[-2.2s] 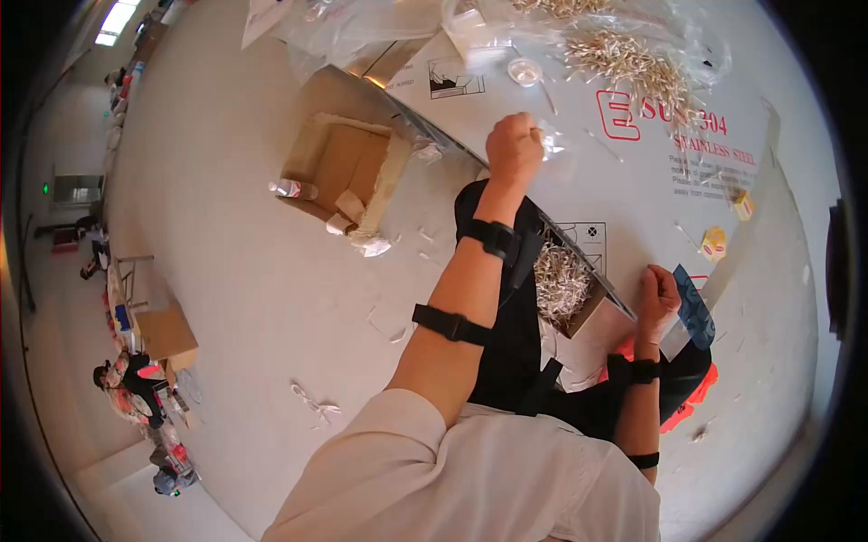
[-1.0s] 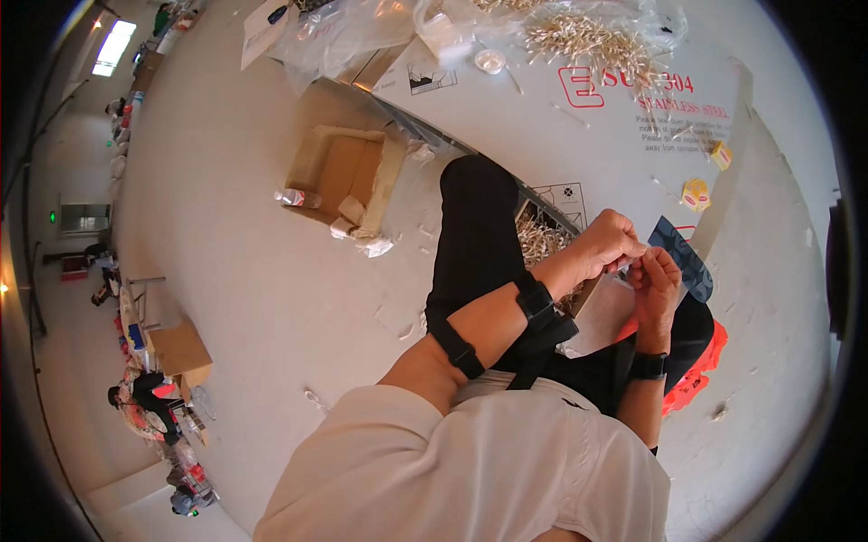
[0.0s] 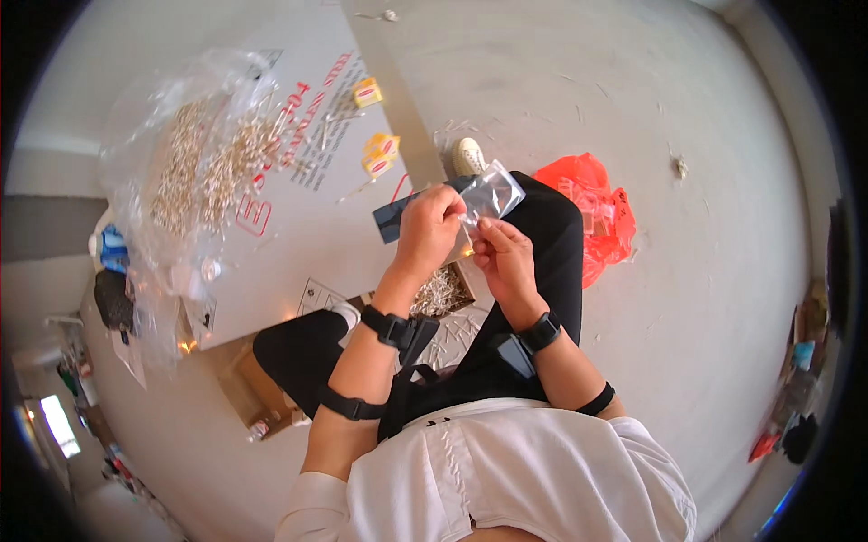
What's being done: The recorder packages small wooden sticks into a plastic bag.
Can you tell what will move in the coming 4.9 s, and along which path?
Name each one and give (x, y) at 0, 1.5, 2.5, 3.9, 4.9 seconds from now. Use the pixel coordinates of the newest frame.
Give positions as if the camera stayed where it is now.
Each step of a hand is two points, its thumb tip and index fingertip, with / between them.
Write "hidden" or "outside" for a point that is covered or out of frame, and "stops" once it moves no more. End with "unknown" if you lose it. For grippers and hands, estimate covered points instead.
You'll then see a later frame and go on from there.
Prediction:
small clear plastic bag: (490, 194) (517, 180) (509, 168) (471, 193) (452, 194)
dark blue patterned strip: (408, 214) (408, 214) (449, 206) (431, 209) (399, 212)
left hand: (457, 213)/(454, 210) (480, 161)/(482, 158) (476, 168)/(469, 169) (433, 179)/(431, 179) (271, 252)/(257, 241)
right hand: (483, 218)/(473, 223) (490, 194)/(482, 202) (493, 196)/(486, 198) (448, 236)/(449, 244) (386, 234)/(381, 226)

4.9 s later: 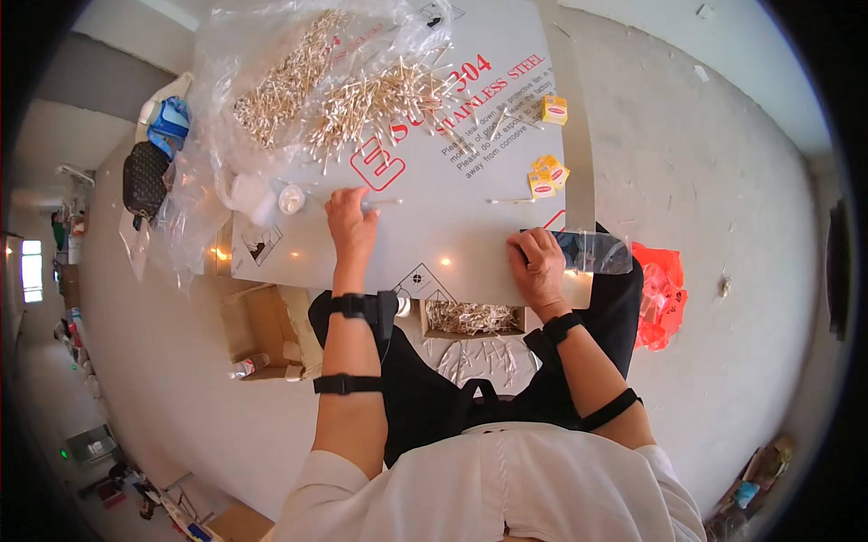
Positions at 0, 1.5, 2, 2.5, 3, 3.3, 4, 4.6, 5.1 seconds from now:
bunch of wooden cotton swabs: hidden (415, 105) (449, 171) (448, 185) (454, 228) (463, 225) (459, 224) (473, 237) (464, 230)
left hand: (372, 208)/(364, 190) (408, 121)/(413, 108) (448, 188)/(443, 181) (461, 210)/(460, 203) (422, 231)/(410, 220) (453, 225)/(436, 203) (463, 240)/(444, 205) (450, 232)/(460, 208) (437, 232)/(449, 203)
right hand: (513, 251)/(514, 242) (480, 243)/(483, 236) (479, 239)/(481, 235) (483, 245)/(485, 241) (523, 213)/(524, 202) (507, 231)/(508, 226) (478, 280)/(484, 267) (492, 248)/(499, 231) (457, 272)/(487, 215)

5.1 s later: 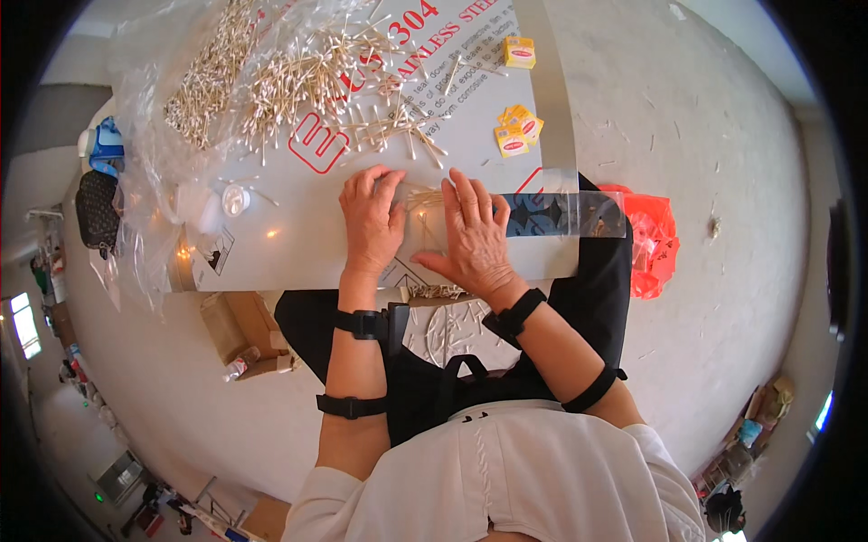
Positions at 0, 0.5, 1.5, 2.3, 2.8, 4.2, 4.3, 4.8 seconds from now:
bunch of wooden cotton swabs: (426, 201) (444, 198) (452, 199) (442, 207) stops
left hand: (396, 206)/(405, 173) (422, 201)/(425, 179) (426, 208)/(433, 194) (418, 182)/(417, 180) (404, 158)/(412, 145) (404, 187)/(403, 178) (401, 177)/(398, 172) (411, 151)/(412, 145)
right hand: (423, 249)/(449, 183) (459, 234)/(466, 195) (448, 248)/(447, 238) (459, 231)/(465, 192) (457, 227)/(464, 188) (455, 228)/(465, 186) (454, 228)/(463, 186) (453, 229)/(458, 196)

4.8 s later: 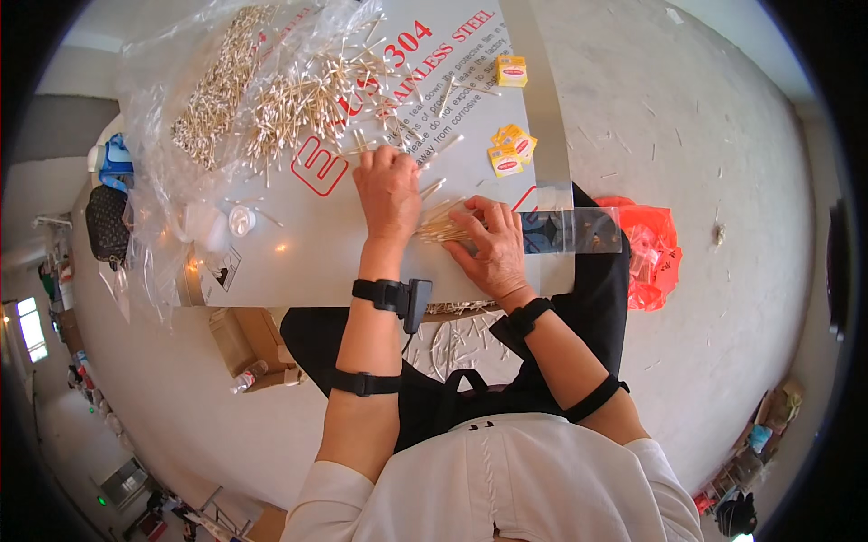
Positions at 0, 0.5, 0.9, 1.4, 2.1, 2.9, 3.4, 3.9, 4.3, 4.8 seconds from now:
bunch of wooden cotton swabs: (438, 225) (431, 221) (431, 222) (448, 215) (444, 217) (463, 224) (444, 229) (442, 234) (460, 226) (462, 217)
left hand: (411, 171)/(411, 166) (389, 166)/(400, 145) (408, 178)/(411, 167) (432, 193)/(434, 186) (431, 188)/(429, 184) (472, 235)/(439, 186) (403, 255)/(395, 242) (393, 195)/(396, 193) (471, 249)/(448, 200) (479, 244)/(442, 195)
right hand: (452, 247)/(456, 216) (452, 247)/(453, 220) (452, 247)/(453, 220) (453, 246)/(454, 223) (453, 242)/(452, 227) (495, 218)/(497, 193) (483, 264)/(487, 247) (472, 254)/(477, 250) (490, 231)/(491, 218) (486, 214)/(474, 193)

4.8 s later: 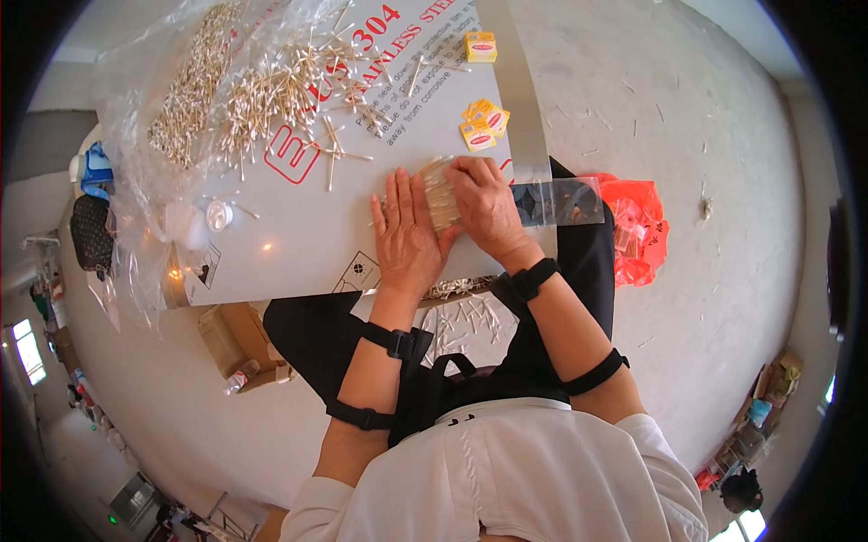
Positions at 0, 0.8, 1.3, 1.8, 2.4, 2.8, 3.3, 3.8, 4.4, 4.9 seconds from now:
left hand: (456, 223)/(414, 176) (450, 219)/(417, 172) (453, 211)/(422, 165) (470, 219)/(440, 160) (404, 190)/(379, 158) (430, 180)/(414, 145) (450, 241)/(447, 230) (451, 244)/(448, 215) (476, 234)/(442, 173) (478, 227)/(440, 172)
right hand: (460, 192)/(447, 171) (478, 176)/(483, 173) (441, 181)/(439, 177) (493, 189)/(486, 167) (491, 182)/(483, 157) (490, 165)/(483, 143) (503, 176)/(495, 161) (499, 179)/(493, 166) (481, 192)/(485, 192) (478, 198)/(486, 198)

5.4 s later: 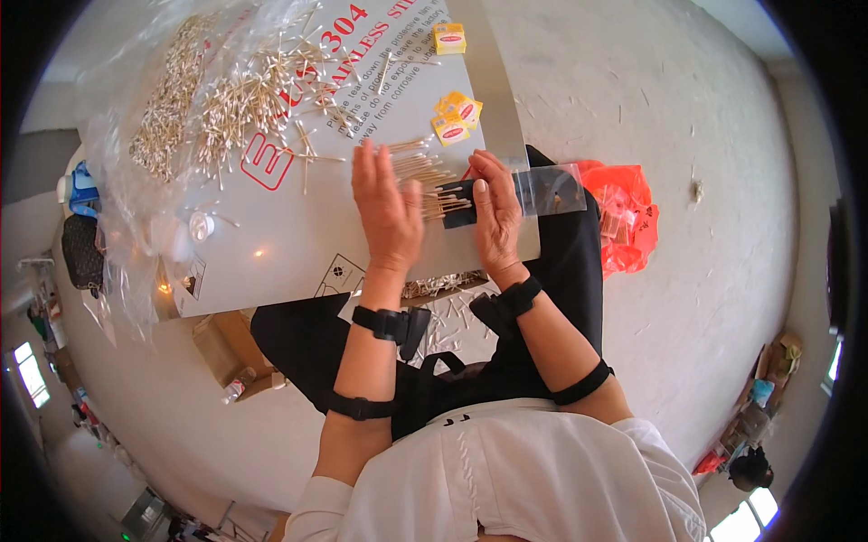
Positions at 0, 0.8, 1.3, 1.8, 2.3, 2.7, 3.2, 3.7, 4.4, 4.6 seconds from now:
dark blue patterned strip: (469, 202) (469, 202) (469, 202) (469, 202) (491, 193) (507, 191) stops
left hand: (420, 180)/(383, 145) (451, 208)/(421, 154) (380, 192)/(353, 156) (385, 194)/(373, 171) (421, 238)/(420, 233) (411, 200)/(405, 184) (424, 203)/(415, 167) (449, 238)/(421, 184) (445, 255)/(422, 203) (445, 254)/(422, 203)
right hand: (478, 180)/(475, 158) (490, 163)/(479, 147) (482, 175)/(471, 151) (481, 173)/(472, 154) (484, 205)/(480, 199) (451, 240)/(456, 224) (452, 224)/(455, 221) (457, 216)/(461, 212) stops

